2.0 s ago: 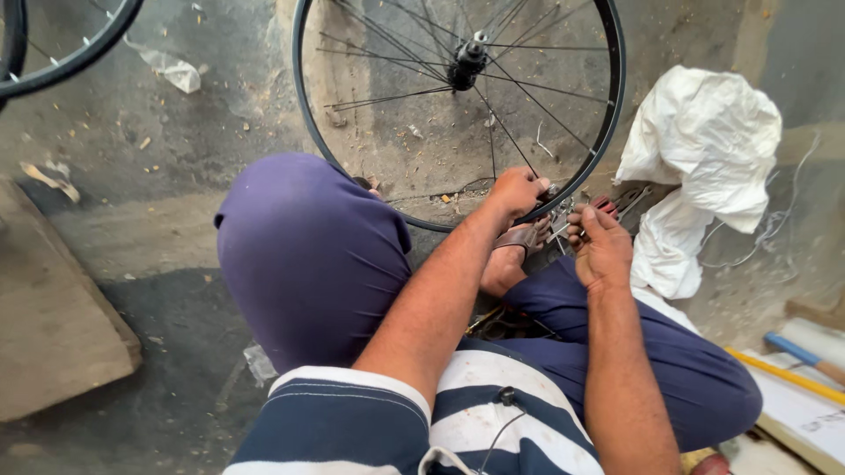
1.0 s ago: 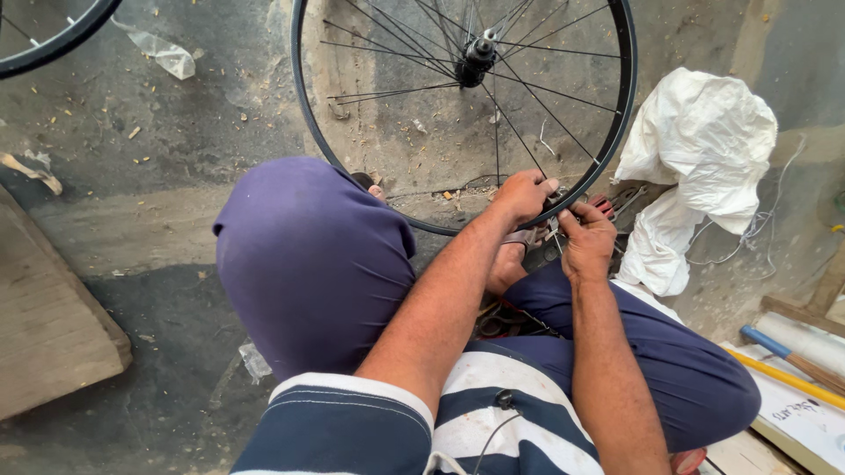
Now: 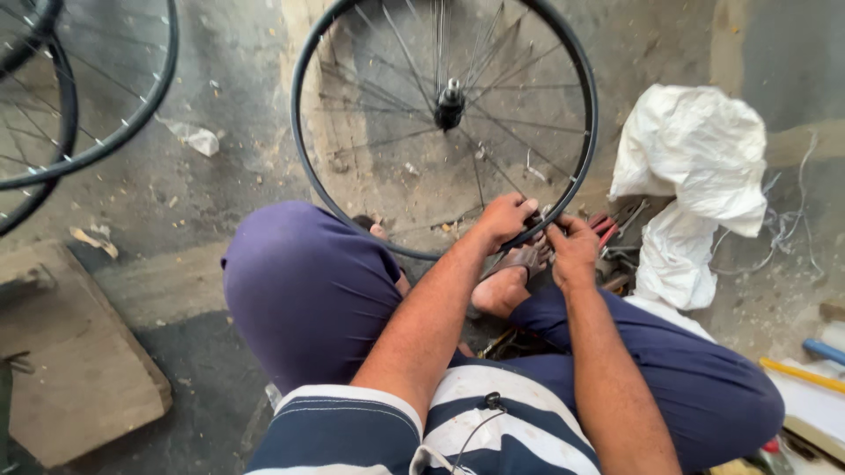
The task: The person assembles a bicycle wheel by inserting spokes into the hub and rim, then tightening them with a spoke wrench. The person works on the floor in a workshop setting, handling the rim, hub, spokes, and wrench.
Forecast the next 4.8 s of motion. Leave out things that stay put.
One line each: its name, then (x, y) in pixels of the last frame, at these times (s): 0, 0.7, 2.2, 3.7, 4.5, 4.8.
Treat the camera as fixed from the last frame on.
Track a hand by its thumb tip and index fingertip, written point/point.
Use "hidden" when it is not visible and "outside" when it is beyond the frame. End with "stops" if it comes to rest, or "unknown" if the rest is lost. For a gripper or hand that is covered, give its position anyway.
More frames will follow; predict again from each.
partly laced black bicycle wheel: (446, 111) (445, 104) (435, 121) (450, 124) (455, 127) (449, 112)
left hand: (540, 205)/(538, 213) (509, 184)/(502, 172) (530, 193)/(522, 189) outside outside outside
right hand: (543, 215)/(546, 204) (521, 172)/(522, 164) (536, 196)/(535, 186) (543, 209)/(539, 210) (541, 219)/(535, 216) (540, 215)/(532, 215)

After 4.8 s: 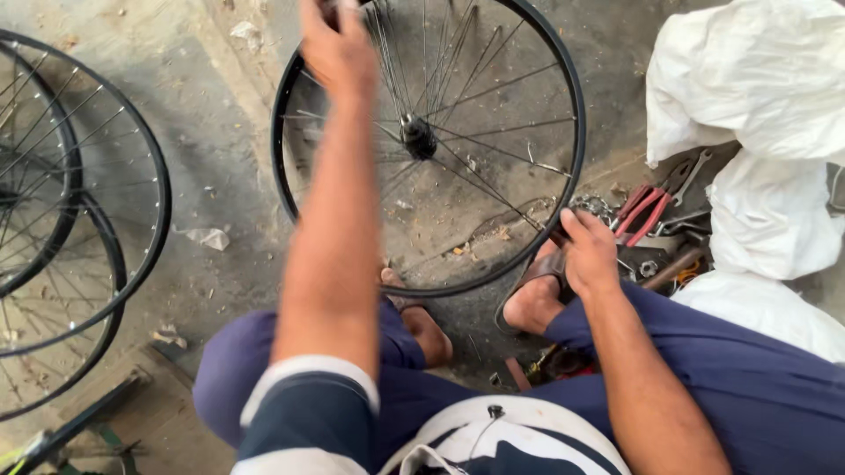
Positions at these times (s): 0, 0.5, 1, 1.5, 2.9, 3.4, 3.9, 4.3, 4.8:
partly laced black bicycle wheel: (428, 137) (426, 130) (436, 126) (451, 122) (445, 125) (447, 122) (436, 128) (433, 131) (431, 135)
small metal spoke wrench: hidden hidden hidden (595, 245) (582, 255) (595, 260) (609, 265) (620, 270) hidden
left hand: (349, 3)/outside (517, 208)/(515, 212) (545, 210)/(543, 212) (575, 198)/(571, 200) (575, 199)/(570, 201) (579, 206)/(569, 215) (558, 204)/(543, 215) (531, 215)/(521, 211) (552, 211)/(547, 202)
right hand: (567, 211)/(558, 212) (549, 200)/(544, 199) (588, 208)/(586, 194) (606, 219)/(606, 219) (571, 222)/(576, 210) (567, 221)/(569, 208) (558, 222)/(560, 210) (549, 224)/(559, 203) (557, 210)/(558, 198)

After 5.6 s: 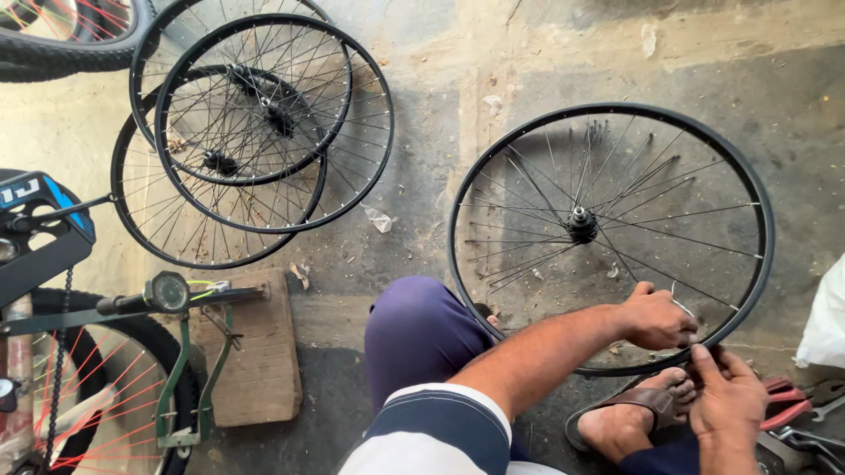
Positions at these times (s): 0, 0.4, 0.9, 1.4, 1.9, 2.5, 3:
partly laced black bicycle wheel: (607, 235) (608, 235) (605, 234) (605, 246) (606, 256) stops
left hand: (686, 344)/(684, 340) (686, 347)/(686, 342) (687, 327)/(688, 318) (499, 123)/(502, 117) (499, 142)/(507, 137) (533, 128)/(539, 120) (505, 144)/(506, 138)
right hand: (698, 349)/(700, 345) (698, 350)/(700, 348) (692, 351)/(696, 345) (684, 369)/(681, 370) (684, 388)/(679, 385) (680, 393)/(679, 392) (682, 392)/(680, 392)

